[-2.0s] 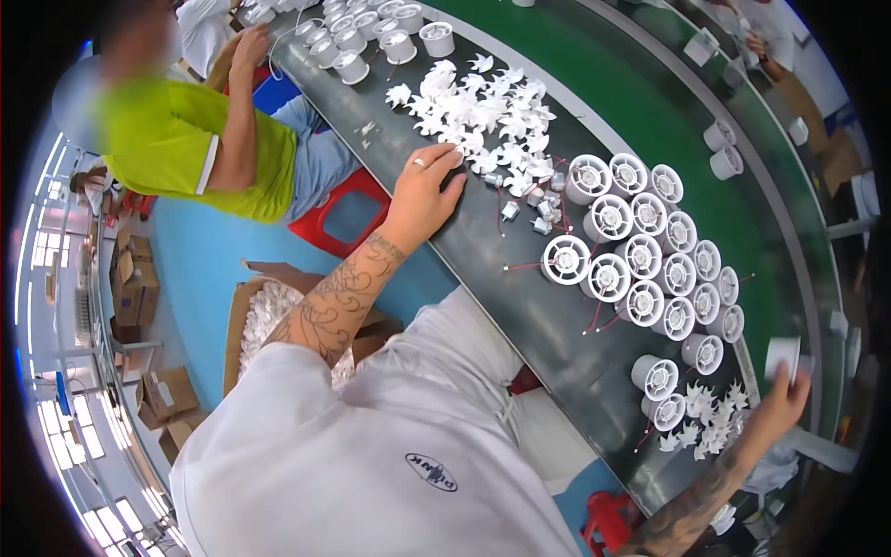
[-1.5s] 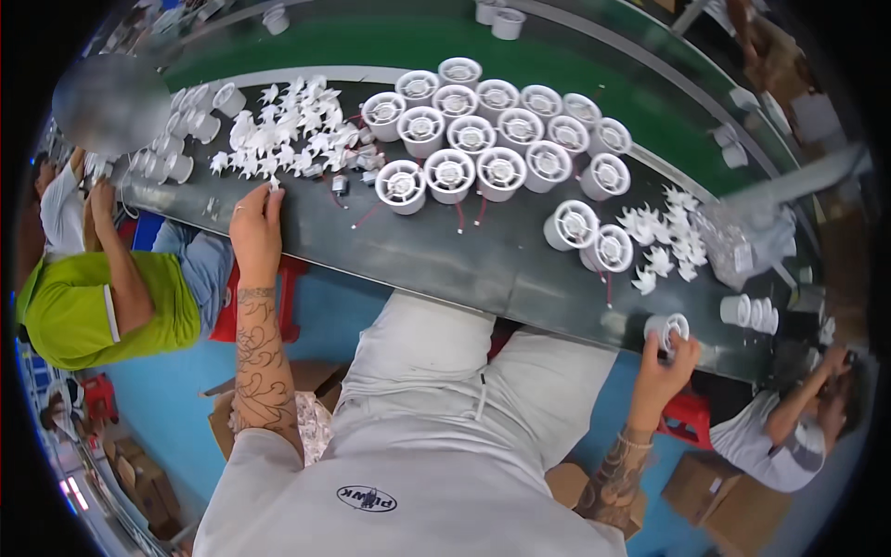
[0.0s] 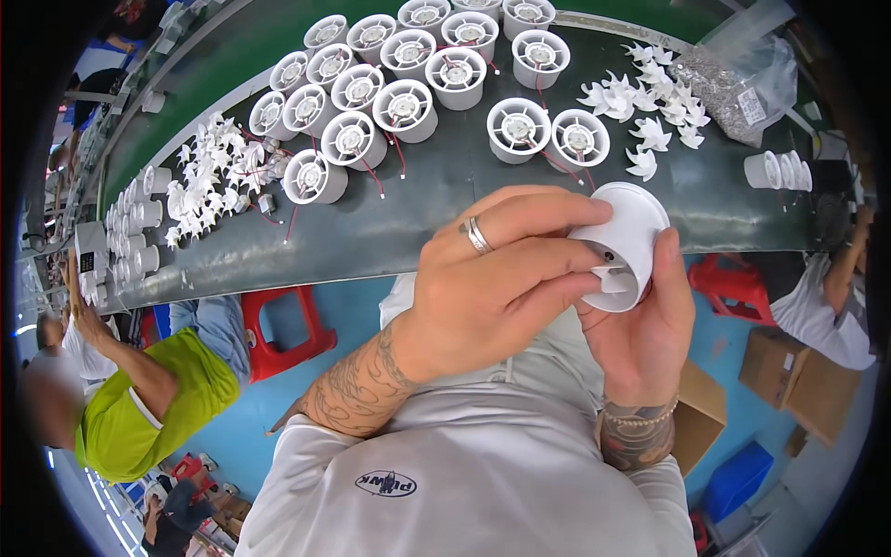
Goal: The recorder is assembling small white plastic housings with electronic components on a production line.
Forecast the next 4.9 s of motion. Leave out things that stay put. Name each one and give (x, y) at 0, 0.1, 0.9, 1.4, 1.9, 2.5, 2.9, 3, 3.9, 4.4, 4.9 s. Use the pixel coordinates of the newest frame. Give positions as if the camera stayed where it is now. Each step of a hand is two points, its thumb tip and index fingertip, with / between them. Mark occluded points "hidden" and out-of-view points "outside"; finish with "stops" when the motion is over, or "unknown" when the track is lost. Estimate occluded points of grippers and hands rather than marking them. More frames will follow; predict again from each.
white cylindrical fan housing: (621, 245) (617, 246) (606, 240) (693, 193) (756, 165) stops
white cylindrical fan housing: (539, 58) (539, 58) (539, 58) (539, 58) (539, 58) (626, 35) (637, 162) (640, 200) (661, 277) (649, 287) (738, 193)
white plastic impeller: hidden hidden hidden hidden (206, 211) (180, 249) (499, 225) (626, 254) (647, 319) (636, 317) hidden
left hand: (579, 282)/(582, 260) (571, 280)/(574, 257) (584, 274)/(553, 246) (488, 300)/(485, 275) (224, 228)/(212, 209) (189, 242)/(184, 236) (484, 220)/(482, 196) (598, 255)/(623, 236) (622, 309)/(628, 264) (620, 323)/(654, 248) (370, 281)/(364, 265)
right hand: (684, 231)/(620, 190) (682, 233)/(617, 191) (677, 228)/(606, 195) (688, 203)/(712, 192) (627, 98)/(626, 62) (627, 61)/(636, 39) (681, 157)/(638, 116) (696, 201)/(644, 153) (737, 281)/(670, 218) (705, 265)/(645, 236) (733, 209)/(752, 190)

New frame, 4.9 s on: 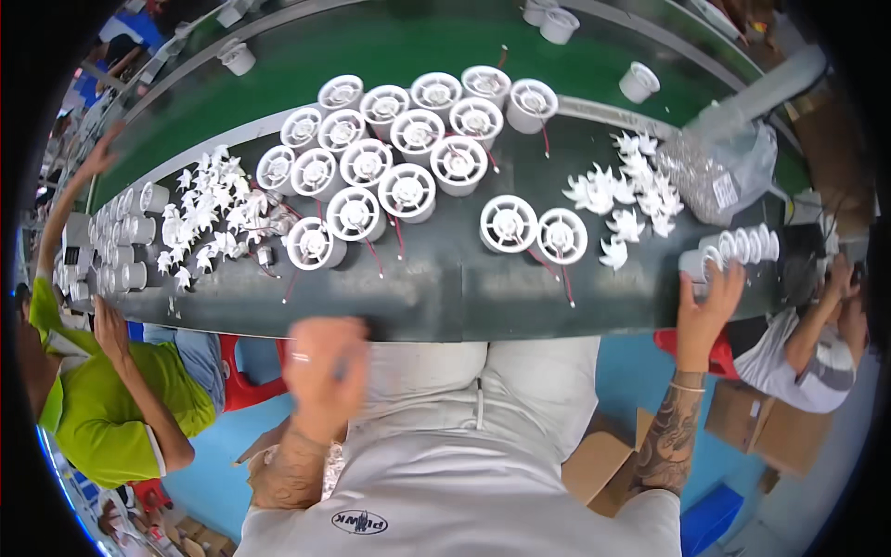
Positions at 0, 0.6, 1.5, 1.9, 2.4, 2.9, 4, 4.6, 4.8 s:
white cylindrical fan housing: (699, 265) (705, 260) (714, 254) (714, 254) (714, 254) (714, 254) (714, 254) hidden hidden
white cylindrical fan housing: (639, 82) (612, 67) (663, 254) (640, 288) (651, 342) (623, 371) (614, 358) (692, 255) (692, 255)
white plastic impeller: hidden (212, 273) (375, 326) (490, 334) (640, 378) (611, 397) (605, 379) hidden hidden
left hand: (357, 349)/(353, 336) (228, 280)/(208, 274) (358, 346)/(372, 318) (488, 343)/(492, 317) (616, 372)/(641, 365) (583, 393)/(595, 386) (586, 383)/(574, 349) (313, 329)/(313, 322) (210, 331)/(204, 323)
right hand: (692, 280)/(712, 263) (614, 69)/(620, 58) (687, 257)/(673, 232) (611, 296)/(636, 290) (679, 340)/(650, 311) (668, 362)/(626, 328) (659, 348)/(612, 315) (703, 255)/(719, 240) (657, 104)/(665, 80)

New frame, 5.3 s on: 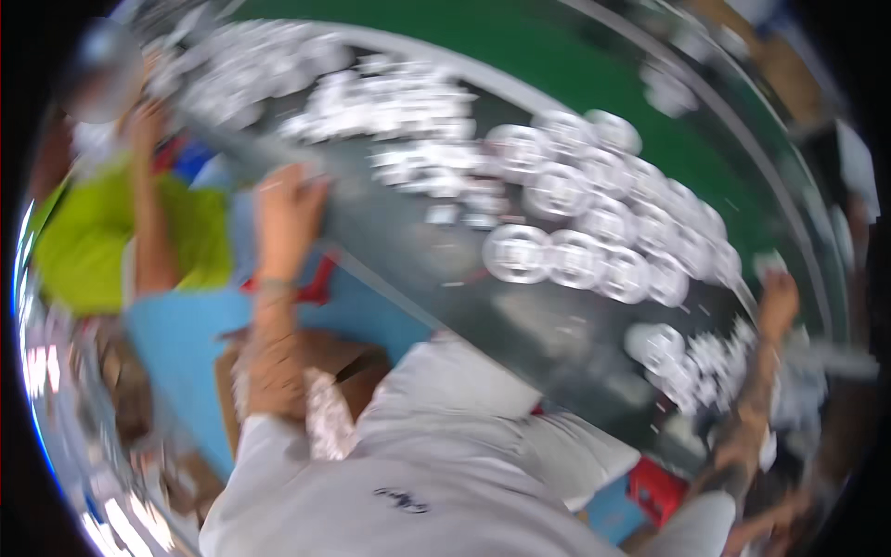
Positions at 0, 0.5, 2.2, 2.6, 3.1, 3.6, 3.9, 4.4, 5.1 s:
white cylindrical fan housing: (768, 265) (793, 249) (620, 453) (624, 462) (621, 455) (674, 434) (712, 431) (733, 449) hidden
white cylindrical fan housing: hidden hidden (780, 301) (780, 301) (780, 301) (780, 301) (780, 301) (780, 301) (764, 266)
white plastic impeller: (292, 176) (283, 174) (608, 480) (609, 484) (598, 470) hidden hidden hidden hidden
left hand: (307, 190)/(293, 174) (280, 178)/(276, 172) (582, 468)/(583, 462) (578, 469)/(586, 455) (594, 465)/(618, 432) (562, 429)/(597, 393) (450, 274)/(455, 244) (378, 222)/(382, 210) (324, 206)/(318, 191)
right hand: (763, 260)/(767, 266) (800, 250)/(798, 254) (656, 471)/(633, 415) (657, 472)/(629, 427) (658, 459)/(632, 412) (653, 432)/(673, 439) (699, 430)/(713, 436) (726, 443)/(745, 448) (765, 269)/(774, 266)

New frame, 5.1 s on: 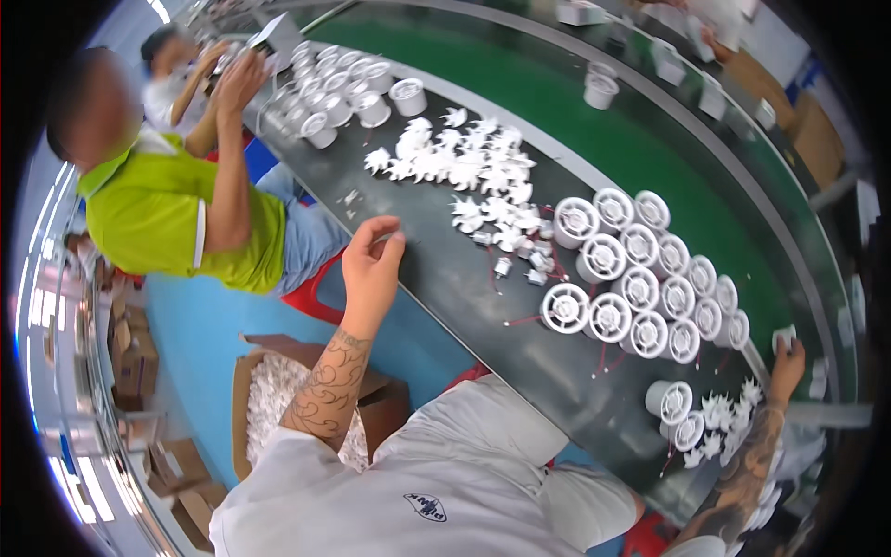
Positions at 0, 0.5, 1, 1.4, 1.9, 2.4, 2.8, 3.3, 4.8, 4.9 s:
white cylindrical fan housing: (784, 338) (783, 331) (786, 362) (695, 462) (668, 499) (654, 508) (646, 481) (706, 494) (739, 495) (739, 495)
white plastic impeller: (377, 160) (385, 159) (379, 158) (683, 505) (666, 538) (637, 531) (641, 500) hidden hidden hidden
white plastic impeller: hidden hidden hidden (392, 170) (392, 170) (392, 170) (392, 170) (392, 170) (372, 157) (378, 158)
left hand: (403, 234)/(399, 220) (409, 182)/(396, 168) (372, 169)/(368, 162) (640, 476)/(665, 468) (631, 507)/(653, 505) (612, 507)/(611, 504) (623, 499)/(629, 472) (556, 427)/(576, 364) (376, 166)/(363, 141) (384, 163)/(372, 142)
right hand: (785, 342)/(794, 339) (780, 328)/(786, 333) (800, 372)/(794, 350) (724, 482)/(717, 433) (696, 522)/(692, 466) (670, 536)/(679, 469) (678, 492)/(660, 451) (696, 498)/(710, 501) (675, 438)/(712, 402) (665, 444)/(703, 410)

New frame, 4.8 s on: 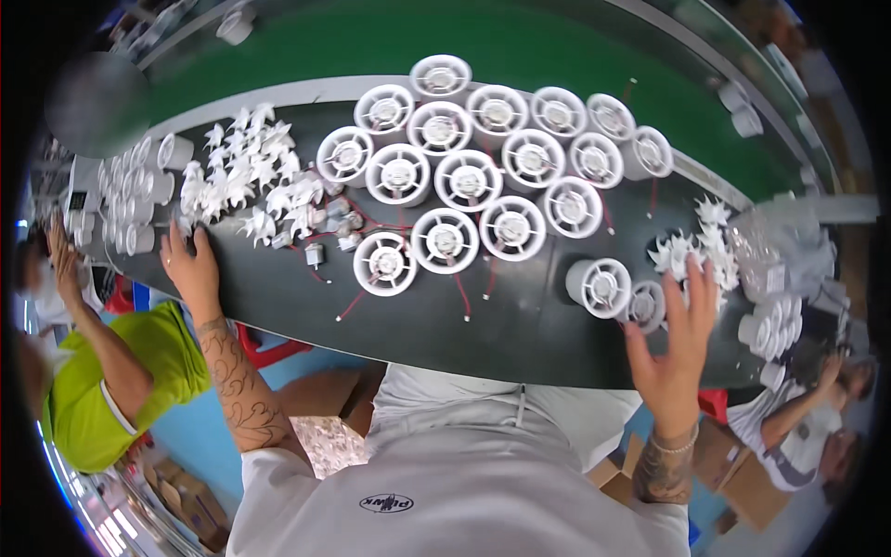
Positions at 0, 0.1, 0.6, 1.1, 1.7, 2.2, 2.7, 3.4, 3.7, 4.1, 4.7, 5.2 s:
white cylindrical fan housing: (640, 305) (640, 305) (651, 343) (653, 347) (650, 343) (610, 381) (622, 396) (626, 412) (632, 431) (621, 433) (724, 361) hidden
white plastic impeller: (185, 226) (191, 222) (206, 238) (221, 225) (228, 236) (571, 487) (618, 453) (622, 466) hidden hidden hidden hidden
left hand: (195, 228)/(173, 216) (200, 219)/(181, 209) (199, 230)/(198, 226) (230, 224)/(218, 220) (236, 237)/(223, 220) (531, 422)/(553, 411) (590, 422)/(614, 409) (596, 424)/(623, 389) (583, 429)/(625, 393) (576, 439)/(618, 394) (542, 386)/(565, 374) (280, 265)/(255, 237)
right hand: (641, 327)/(667, 274) (631, 337)/(661, 287) (638, 353)/(661, 337) (636, 354)/(658, 345) (633, 340)/(657, 338) (654, 375)/(623, 337) (664, 382)/(629, 349) (667, 398)/(636, 361) (654, 426)/(649, 390) (645, 417)/(627, 392) (705, 360)/(718, 364) (745, 175)/(766, 159)

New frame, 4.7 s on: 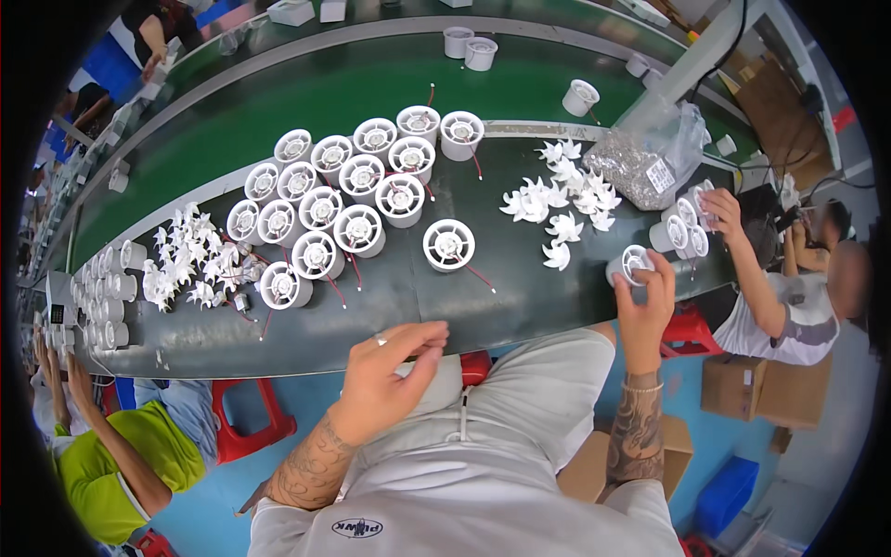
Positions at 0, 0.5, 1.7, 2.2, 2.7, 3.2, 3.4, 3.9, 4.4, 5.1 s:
white cylindrical fan housing: (631, 266) hidden (648, 225) stops
white cylindrical fan housing: (581, 97) (581, 97) (526, 292) (518, 311) (530, 310) (463, 353) (459, 345) (464, 368) (493, 376) (677, 271)
white plastic impeller: hidden hidden (206, 291) (178, 283) (296, 286) (483, 357) (476, 359) (470, 380) (495, 383) hidden
left hand: (430, 350)/(441, 329) (220, 326)/(197, 305) (216, 301)/(201, 285) (186, 288)/(181, 281) (303, 298)/(311, 279) (468, 373)/(475, 348) (460, 367)/(462, 350) (458, 380)/(447, 377) (490, 392)/(458, 368) (416, 375)/(420, 353)
right hand: (621, 280)/(636, 276) (581, 106)/(596, 81) (546, 316)/(566, 287) (517, 322)/(534, 303) (542, 304)/(550, 280) (525, 311)/(477, 297) (518, 309)/(468, 298) (533, 337)/(492, 309) (551, 342)/(513, 321) (660, 272)/(683, 257)

